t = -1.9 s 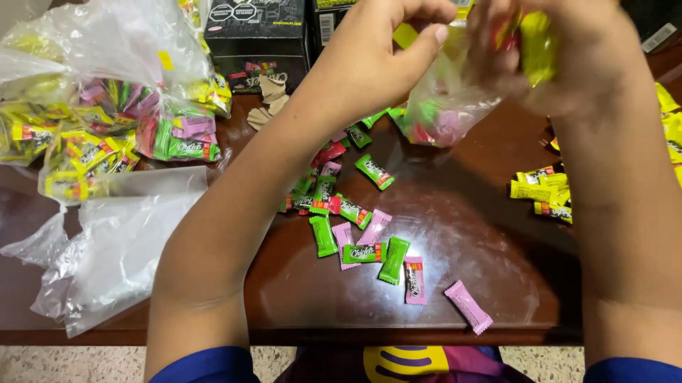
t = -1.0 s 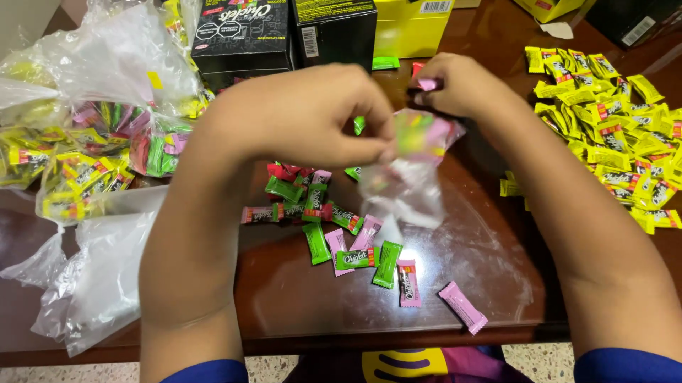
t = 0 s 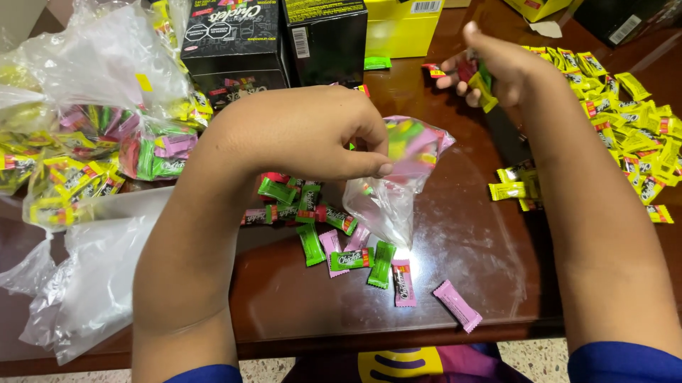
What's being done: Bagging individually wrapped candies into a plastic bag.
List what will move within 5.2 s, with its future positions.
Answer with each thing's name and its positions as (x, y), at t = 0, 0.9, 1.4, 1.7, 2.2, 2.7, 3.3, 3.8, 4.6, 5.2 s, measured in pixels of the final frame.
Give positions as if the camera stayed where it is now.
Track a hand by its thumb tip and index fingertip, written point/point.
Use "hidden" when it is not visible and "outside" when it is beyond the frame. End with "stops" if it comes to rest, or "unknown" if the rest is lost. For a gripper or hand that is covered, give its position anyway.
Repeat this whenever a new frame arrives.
clear plastic bag of mixed candies: (396, 172) (421, 144) (416, 119) (390, 111) (453, 85) (455, 96) (425, 84) (399, 79) (400, 76) (366, 118)
handful of wrapped candies: (476, 81) (482, 33) (466, 6) (409, 45) hidden hidden hidden hidden hidden hidden
red wrapped candy: (435, 71) (460, 41) outside hidden hidden hidden hidden hidden hidden hidden
left hand: (381, 163)/(359, 177) (402, 122)/(448, 74) (422, 73)/outside (392, 59)/outside (439, 107)/(486, 35) (435, 91)/(472, 30) (438, 65)/outside (401, 14)/outside (385, 94)/outside (400, 47)/(404, 44)
right hand: (467, 23)/(448, 68) (462, 45)/(462, 41) (458, 14)/outside (405, 70)/(388, 56) (440, 115)/(423, 107) (435, 124)/(449, 121) (499, 47)/(471, 50) (424, 160)/(403, 101) (406, 61)/(432, 46) (354, 116)/(345, 95)

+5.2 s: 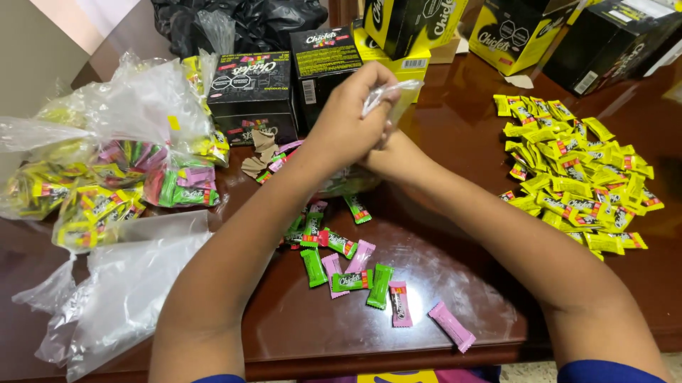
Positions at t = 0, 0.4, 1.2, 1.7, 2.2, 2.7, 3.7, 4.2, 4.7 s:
clear plastic bag of mixed candies: (362, 154) (376, 197) (474, 278) (455, 336) (388, 286) (397, 266) (414, 127) (412, 112) (401, 133)
left hand: (389, 98)/(392, 96) (379, 138)/(395, 27) (426, 243)/(403, 261) (409, 269)/(391, 276) (443, 291)/(516, 289) (441, 312)/(424, 311) (404, 64)/(395, 73) (407, 80)/(403, 84) (426, 76)/(414, 93)
right hand: (352, 153)/(344, 135) (344, 142)/(360, 169) (424, 264)/(439, 273) (429, 308)/(432, 319) (440, 313)/(447, 317) (451, 350)/(493, 347) (437, 58)/(401, 58) (420, 62)/(408, 32) (404, 116)/(402, 54)

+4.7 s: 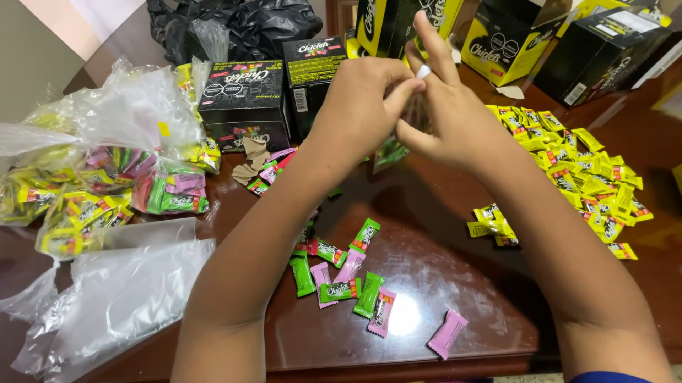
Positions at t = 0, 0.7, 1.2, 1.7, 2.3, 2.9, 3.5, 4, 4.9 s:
clear plastic bag of mixed candies: (396, 140) (391, 144) (398, 141) (389, 145) (396, 142) (404, 146) (389, 153) (399, 158) (413, 153)
left hand: (420, 84)/(409, 101) (432, 87)/(430, 88) (412, 95)/(441, 79) (405, 98)/(431, 87) (407, 100)/(408, 94) (419, 102)/(414, 102) (402, 102)/(396, 102) (417, 106)/(411, 109) (421, 90)/(407, 81)
right hand: (399, 124)/(397, 62) (405, 117)/(392, 76) (398, 117)/(395, 67) (396, 124)/(389, 73) (391, 136)/(387, 70) (397, 143)/(389, 82) (390, 135)/(377, 94) (409, 136)/(394, 111) (432, 85)/(427, 88)

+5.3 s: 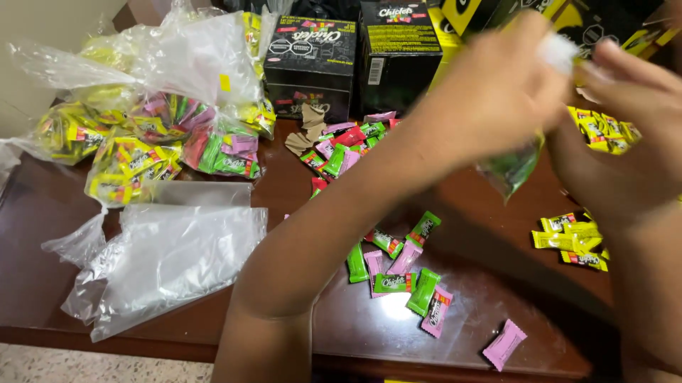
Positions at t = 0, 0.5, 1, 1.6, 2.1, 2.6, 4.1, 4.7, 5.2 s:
clear plastic bag of mixed candies: (514, 160) (496, 156) (499, 163) (525, 146) (532, 151) (519, 142) (516, 161) (511, 150) (515, 148)
left hand: (537, 74)/(519, 62) (565, 87)/(541, 77) (562, 103)/(542, 94) (555, 99)/(547, 83) (549, 101)/(561, 93) (525, 95)/(552, 83) (551, 118)/(546, 95) (530, 125)/(555, 98) (527, 120)/(544, 108)
right hand: (571, 102)/(593, 74) (559, 80)/(560, 64) (550, 116)/(562, 104) (549, 112)/(548, 99) (574, 93)/(581, 88) (575, 97)/(567, 70) (554, 112)/(553, 101) (561, 110)/(553, 94) (607, 83)/(602, 74)

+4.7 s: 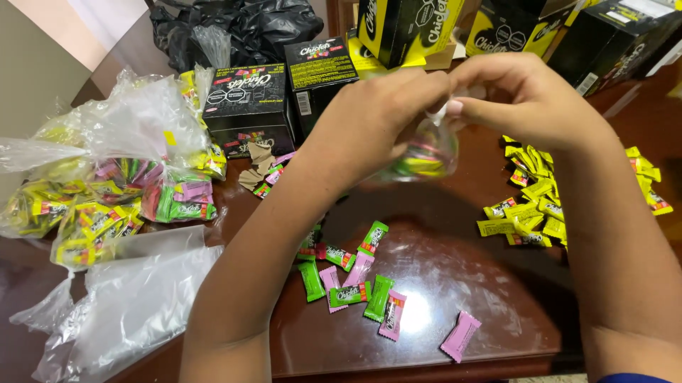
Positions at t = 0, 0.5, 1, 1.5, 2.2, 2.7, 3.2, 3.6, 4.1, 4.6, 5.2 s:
clear plastic bag of mixed candies: (423, 152) (429, 149) (436, 136) (414, 147) (392, 151) (355, 139) (225, 147) (147, 152) (70, 156) stops
empty clear plastic bag: (143, 298) (143, 298) (143, 298) (143, 298) (143, 298) (143, 298) (143, 298) (143, 298) (156, 282) (120, 195) (428, 91)
left hand: (424, 128)/(431, 104) (423, 125)/(429, 113) (414, 118)/(416, 107) (424, 102)/(425, 98) (410, 85)/(400, 97) (359, 50)/(374, 77) (34, 90)/(27, 103) (84, 71)/(35, 71) (134, 302)/(145, 279) (97, 171)/(101, 147) (470, 98)/outside
right hand: (453, 110)/(444, 97) (493, 78)/(485, 72) (449, 68)/(451, 76) (436, 71)/(447, 69) (509, 37)/(521, 31) (521, 76)/(523, 59) (475, 71)/(480, 60) (486, 59)/(492, 49) (496, 77)/(500, 63) (466, 84)/(465, 59) (436, 87)/(444, 62)

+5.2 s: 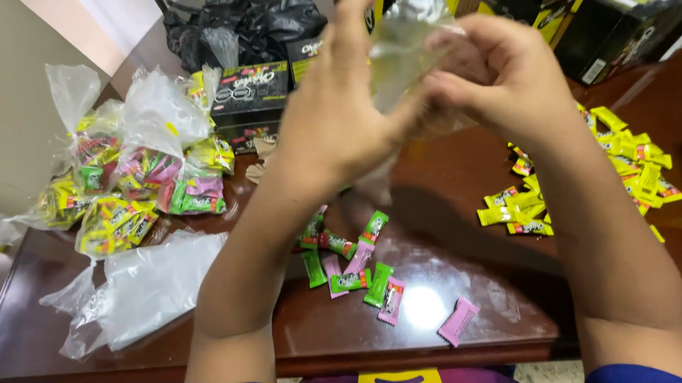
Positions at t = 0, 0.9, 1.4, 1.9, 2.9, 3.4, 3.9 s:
empty clear plastic bag: (405, 85) (446, 88) (461, 89) (416, 170) (372, 177) (395, 118) (402, 51)
left hand: (445, 90)/outside (405, 143)/(413, 127) (371, 98)/(374, 86) (390, 93)/(387, 58) (396, 88)/(391, 53) (402, 138)/(412, 36) (405, 106)/(391, 96)

